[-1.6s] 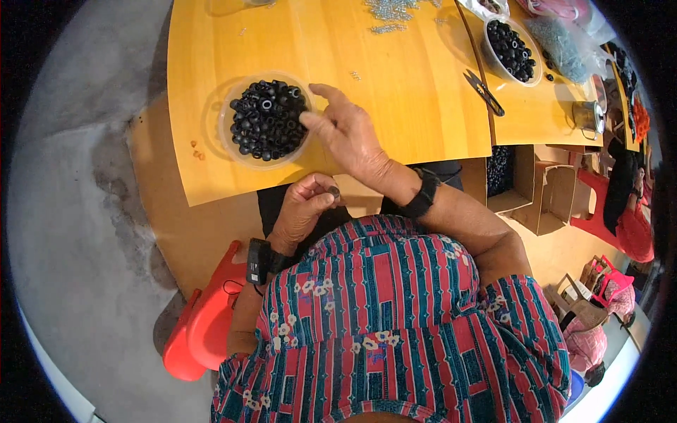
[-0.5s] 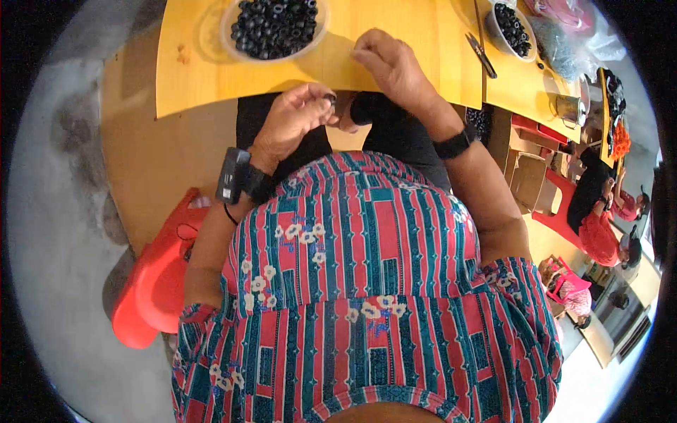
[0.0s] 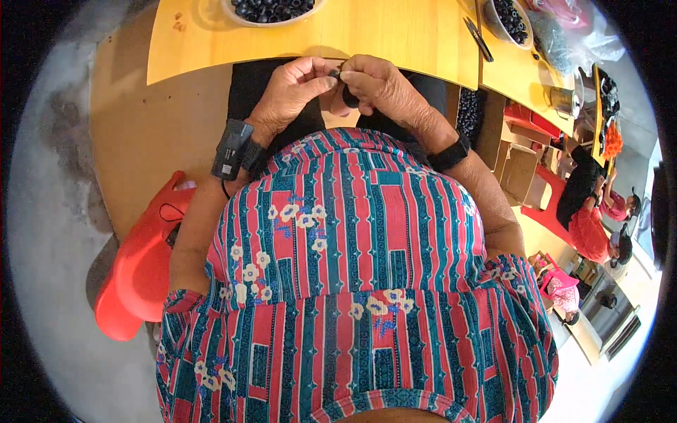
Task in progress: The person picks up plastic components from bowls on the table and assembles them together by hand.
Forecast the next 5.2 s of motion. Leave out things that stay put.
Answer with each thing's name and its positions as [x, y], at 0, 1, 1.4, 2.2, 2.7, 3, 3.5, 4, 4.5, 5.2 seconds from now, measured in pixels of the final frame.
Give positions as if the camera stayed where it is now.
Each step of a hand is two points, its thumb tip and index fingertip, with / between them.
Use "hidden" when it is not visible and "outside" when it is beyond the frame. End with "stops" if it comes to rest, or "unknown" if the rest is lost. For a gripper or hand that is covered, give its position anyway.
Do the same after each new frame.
black plastic ring-shaped housing: [334, 74] [341, 69] [341, 63] [336, 58] [340, 59] [342, 61] [345, 64] [344, 63] [347, 64] [351, 67]
left hand: [331, 80]/[336, 73] [341, 74]/[347, 68] [333, 68]/[340, 62] [328, 60]/[337, 55] [331, 63]/[339, 57] [334, 64]/[341, 59] [336, 66]/[346, 62] [337, 67]/[345, 63] [340, 68]/[346, 66] [345, 71]/[351, 68]
right hand: [345, 76]/[348, 88] [349, 68]/[354, 81] [372, 55]/[363, 61] [361, 66]/[360, 55] [367, 63]/[358, 59] [367, 65]/[362, 61] [362, 65]/[356, 61] [362, 63]/[356, 60] [365, 66]/[360, 61] [364, 69]/[360, 64]

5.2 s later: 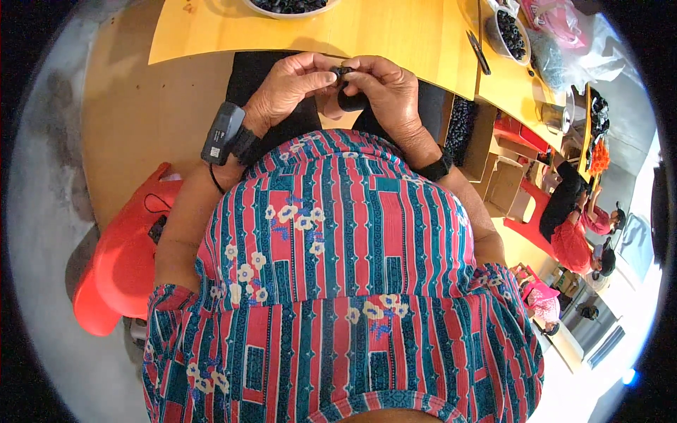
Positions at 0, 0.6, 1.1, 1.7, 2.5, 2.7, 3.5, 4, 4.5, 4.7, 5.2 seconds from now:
right hand: [351, 74]/[347, 68] [353, 77]/[347, 66] [353, 73]/[347, 70] [357, 71]/[350, 89] [353, 71]/[347, 70] [353, 74]/[348, 69] [350, 76]/[352, 68] [356, 85]/[347, 73] [355, 72]/[347, 70] [357, 70]/[341, 81] [362, 71]/[343, 84]

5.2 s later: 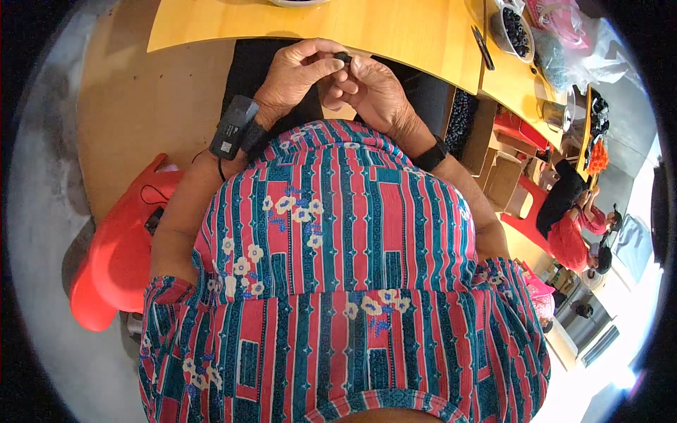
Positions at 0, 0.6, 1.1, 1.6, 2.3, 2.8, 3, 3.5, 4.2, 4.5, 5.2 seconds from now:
left hand: [336, 64]/[342, 51] [335, 59]/[342, 51] [335, 60]/[341, 56] [335, 57]/[339, 57] [334, 64]/[339, 60] [334, 64]/[337, 65] [332, 62]/[335, 63] [333, 64]/[334, 62] [333, 64]/[333, 62] [333, 64]/[331, 60] [326, 49]/[337, 52]
right hand: [362, 57]/[343, 70] [362, 55]/[346, 62] [359, 58]/[343, 72] [354, 58]/[348, 61] [352, 60]/[350, 64] [354, 56]/[349, 61] [354, 55]/[346, 65] [351, 56]/[346, 69] [350, 54]/[344, 64] [352, 54]/[337, 69] [360, 52]/[337, 58]

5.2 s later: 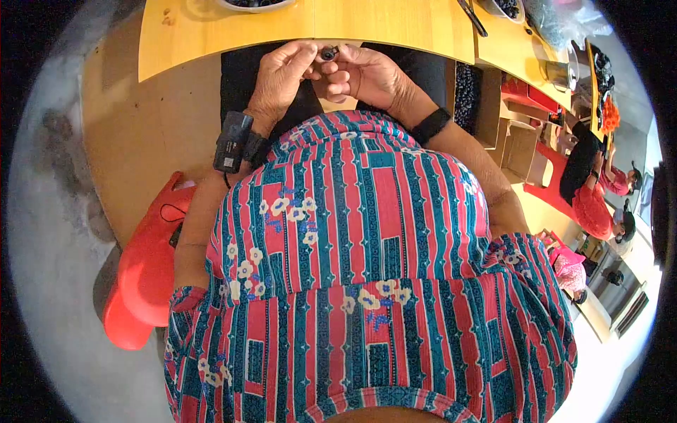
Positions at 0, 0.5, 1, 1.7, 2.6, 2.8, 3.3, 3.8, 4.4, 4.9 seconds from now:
left hand: [311, 48]/[325, 48] [324, 60]/[326, 51] [326, 61]/[325, 61] [324, 60]/[324, 60] [322, 61]/[323, 58] [322, 62]/[324, 60] [321, 63]/[324, 62] [324, 65]/[326, 60] [325, 62]/[327, 54] [314, 49]/[330, 49]
right hand: [346, 44]/[324, 54] [346, 43]/[327, 54] [339, 50]/[330, 57] [335, 52]/[330, 51] [335, 58]/[330, 49] [338, 59]/[331, 48] [344, 62]/[335, 54] [338, 53]/[335, 58] [343, 51]/[325, 63] [346, 50]/[326, 59]

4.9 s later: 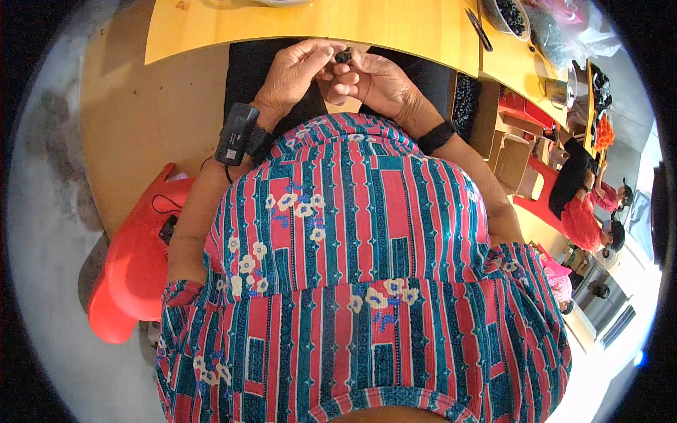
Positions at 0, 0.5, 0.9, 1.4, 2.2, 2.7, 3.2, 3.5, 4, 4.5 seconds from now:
black plastic ring-shaped housing: [342, 57] [333, 64] [330, 63] [330, 59] [343, 58] [340, 57] [341, 60] [352, 54] [371, 44] [392, 35]
small black plastic plunger: [347, 55] hidden hidden hidden [349, 56] [346, 57] [347, 60] [358, 54] [377, 44] [398, 34]
left hand: [328, 48]/[342, 49] [344, 67]/[350, 61] [340, 67]/[346, 56] [339, 61]/[342, 56] [334, 62]/[339, 53] [332, 62]/[336, 53] [333, 64]/[337, 54] [342, 64]/[351, 56] [337, 66]/[348, 61] [334, 52]/[355, 55]
right hand: [359, 52]/[339, 59] [340, 68]/[329, 60] [340, 67]/[331, 60] [336, 64]/[325, 60] [361, 52]/[343, 60] [358, 52]/[337, 68] [357, 54]/[339, 68] [342, 65]/[331, 75] [336, 71]/[325, 65] [411, 30]/[382, 38]

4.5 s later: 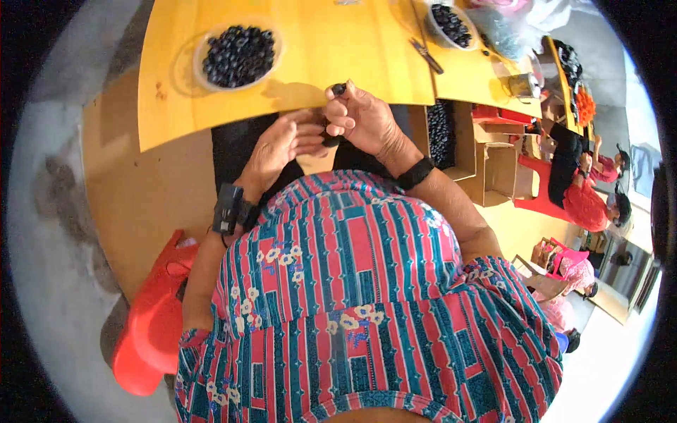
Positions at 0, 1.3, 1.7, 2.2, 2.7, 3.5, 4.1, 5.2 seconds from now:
left hand: [291, 120]/[313, 115] [288, 142]/[296, 131] [297, 144]/[307, 130] [304, 154]/[316, 140] [319, 166]/[328, 148] [320, 172]/[332, 156] [315, 171]/[329, 159] [306, 160]/[319, 145]
right hand: [355, 80]/[330, 96] [466, 42]/[461, 40] [364, 40]/[357, 36] [268, 4]/outside [225, 25]/[210, 7] outside [275, 5]/outside [299, 28]/outside

